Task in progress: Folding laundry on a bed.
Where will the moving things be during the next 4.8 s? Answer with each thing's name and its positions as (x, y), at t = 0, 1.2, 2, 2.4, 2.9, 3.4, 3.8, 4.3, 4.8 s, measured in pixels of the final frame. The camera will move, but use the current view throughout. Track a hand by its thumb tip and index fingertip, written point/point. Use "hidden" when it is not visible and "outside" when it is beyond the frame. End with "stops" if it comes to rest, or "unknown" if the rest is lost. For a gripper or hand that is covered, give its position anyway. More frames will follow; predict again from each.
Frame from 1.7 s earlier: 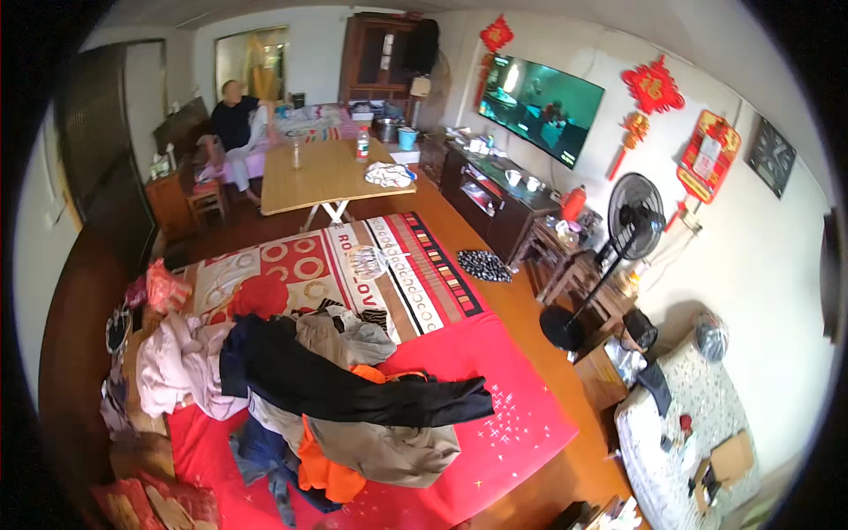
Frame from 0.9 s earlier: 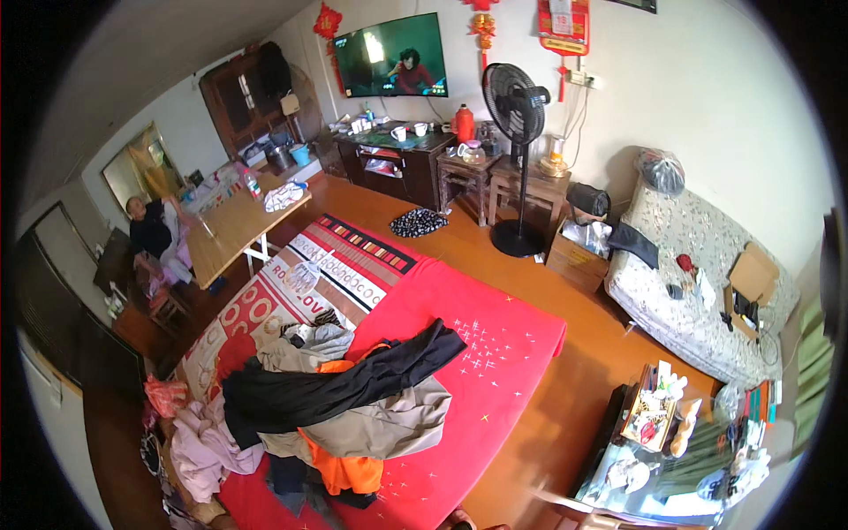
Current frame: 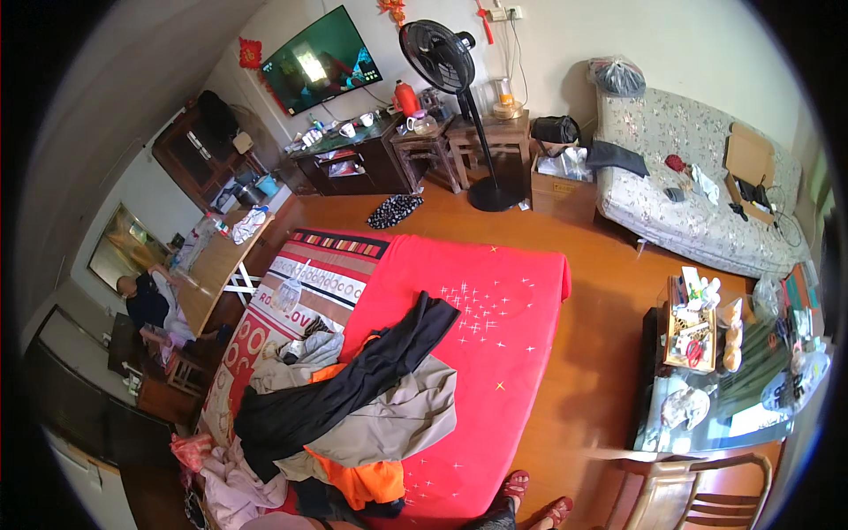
pile of mixed clothes: (344, 404) (344, 404) (344, 404) (345, 404) (330, 377) (358, 373) (344, 379) (330, 374) (336, 364)
blue dotted shirt: (318, 498) (318, 498) (318, 498) (318, 478) (337, 387) (412, 427) (387, 443) (339, 406) (339, 363)
left hand: (341, 506)/(332, 491) outside (341, 475)/(349, 478) (353, 453)/(362, 450) (370, 359)/(379, 350) (416, 449)/(419, 445) (382, 459)/(387, 445) (318, 372)/(335, 360) (317, 372)/(314, 359)
right hand: outside/(561, 526) outside outside outside outside outside outside outside outside

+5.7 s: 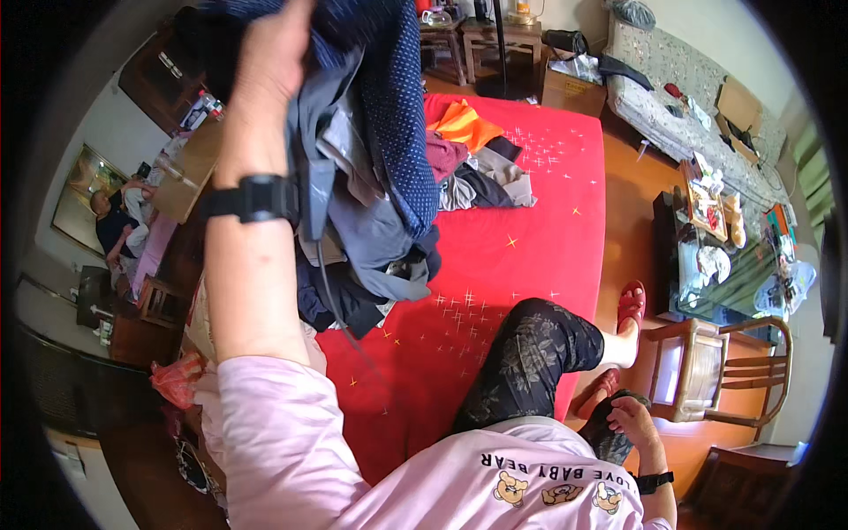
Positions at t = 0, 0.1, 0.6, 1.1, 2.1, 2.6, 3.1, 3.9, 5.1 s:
blue dotted shirt: (391, 93) (384, 89) (416, 184) stops
grey-blue garment: (351, 219) (370, 240) (371, 242) (360, 251) (385, 290) (473, 268) (512, 306) (523, 317) (370, 213)
left hand: outside (367, 64)/(372, 74) (372, 283)/(362, 277) (320, 242)/(326, 241) (281, 174)/(277, 172) (424, 162)/(456, 144) (590, 358)/(594, 347) (547, 389)/(584, 332) (353, 230)/(330, 183)
right hand: (614, 413)/(612, 406) (609, 420)/(608, 412) (613, 425)/(611, 417) (607, 431)/(606, 424) (611, 416)/(609, 405) (619, 411)/(615, 402) (559, 414)/(560, 362) (576, 374)/(570, 362) (568, 383)/(566, 356)

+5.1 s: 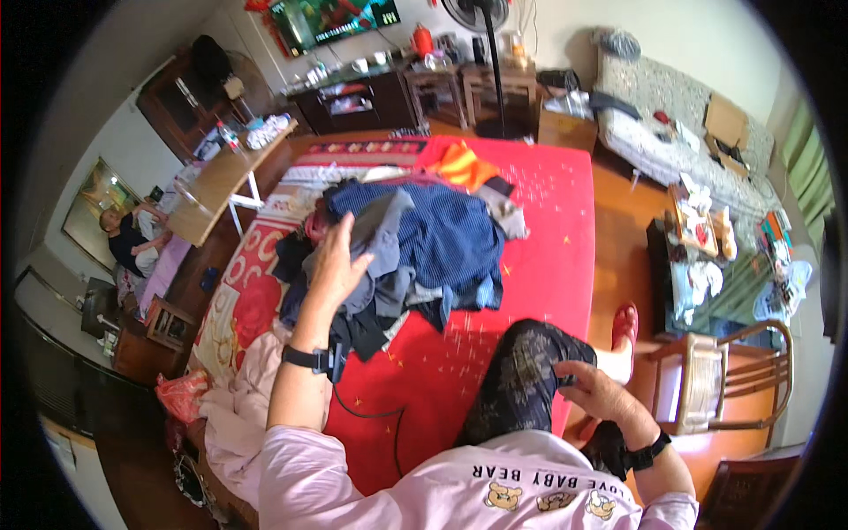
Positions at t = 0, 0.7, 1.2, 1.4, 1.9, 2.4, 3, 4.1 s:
grey-blue garment: (382, 245) (372, 273) stops
navy shorts: (294, 302) (294, 302) (294, 302) (294, 302) (294, 302) (294, 302) (306, 308) (611, 405)
left hand: (367, 256)/(348, 214) (423, 382)/(409, 359) (421, 393)/(408, 370) (422, 389)/(408, 365) (428, 393)/(421, 372) (345, 352)/(333, 348) (321, 326)/(315, 332) (601, 442)/(678, 294)
right hand: (563, 394)/(560, 370) (564, 429)/(565, 423) (549, 443)/(549, 444) (550, 440)/(549, 443) (562, 459)/(562, 450) (571, 466)/(570, 458) (572, 454)/(571, 450) (575, 405)/(612, 345)

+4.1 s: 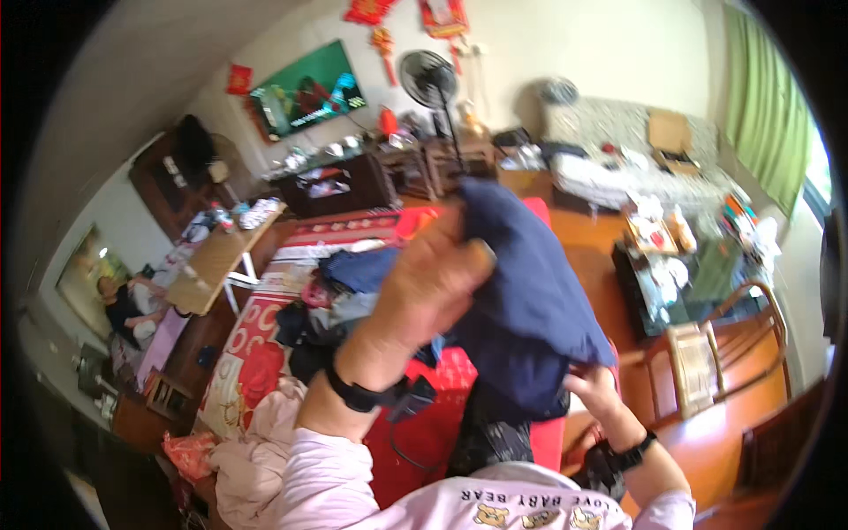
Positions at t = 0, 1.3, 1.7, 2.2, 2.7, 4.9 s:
navy shorts: (530, 298) (479, 369) (524, 378) (501, 409) (507, 389) (520, 324)
left hand: (481, 253)/(505, 201) (383, 338)/(405, 309) (453, 363)/(449, 330) (445, 400)/(445, 388) (434, 366)/(442, 356) (429, 282)/(417, 218)
right hand: (553, 380)/(574, 327) (613, 360)/(611, 363) (629, 345)/(598, 347) (563, 449)/(559, 439) (613, 378)/(605, 372) (619, 335)/(631, 302)

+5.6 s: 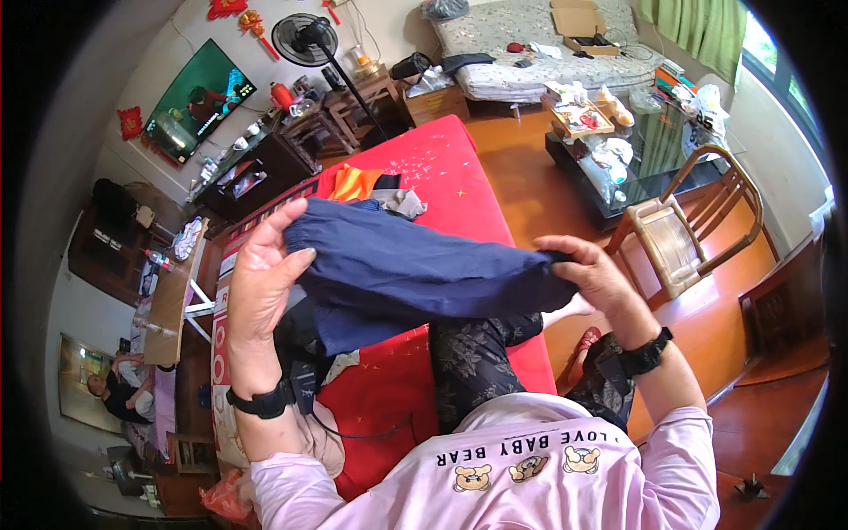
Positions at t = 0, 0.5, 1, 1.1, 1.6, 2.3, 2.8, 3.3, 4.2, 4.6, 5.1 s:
navy shorts: (417, 276) (488, 225) (627, 290) (614, 295) (519, 252) (457, 327) (450, 329) (444, 322) (449, 324) (451, 320) (441, 314)
left hand: (312, 257)/(299, 199) (342, 215)/(335, 180) (498, 290)/(515, 252) (495, 280)/(511, 248) (390, 257)/(385, 245) (394, 341)/(388, 340) (392, 343)/(383, 345) (398, 353)/(380, 345) (403, 350)/(386, 346) (402, 359)/(384, 348) (393, 329)/(382, 332)
right hand: (555, 272)/(537, 246) (630, 185)/(627, 144) (754, 234)/(756, 216) (749, 241)/(753, 232) (652, 192)/(665, 180) (507, 258)/(505, 243) (492, 263)/(493, 253) (490, 259)/(495, 253) (483, 275)/(489, 267) (492, 253)/(493, 250) (482, 255)/(474, 236)

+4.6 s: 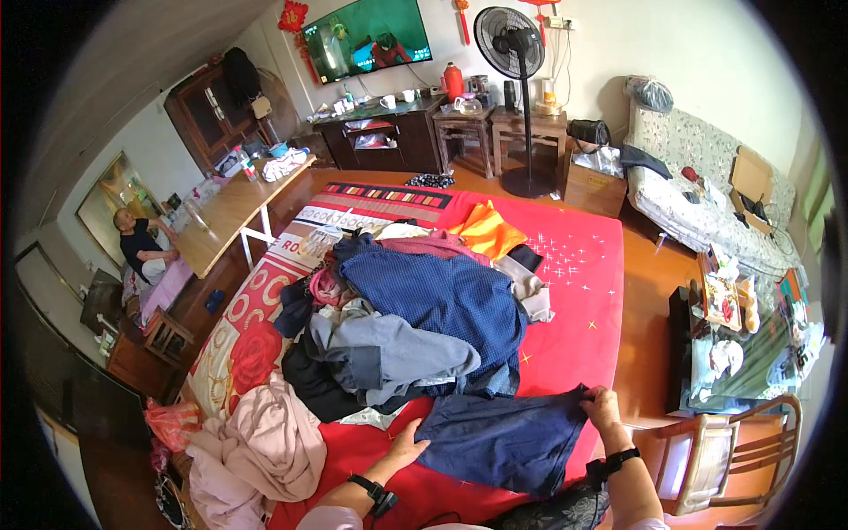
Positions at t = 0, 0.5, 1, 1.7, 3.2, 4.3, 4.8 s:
left hand: (431, 443)/(420, 419) (442, 412)/(428, 402) (432, 411)/(427, 394) (430, 388)/(423, 369) (553, 406)/(578, 402) (544, 424)/(551, 424) (544, 421)/(549, 422)
right hand: (582, 402)/(585, 398) (573, 399)/(579, 375) (555, 431)/(553, 413) (564, 455)/(568, 451) (544, 467)/(546, 466) (548, 465)/(555, 462) (560, 461)/(559, 454)

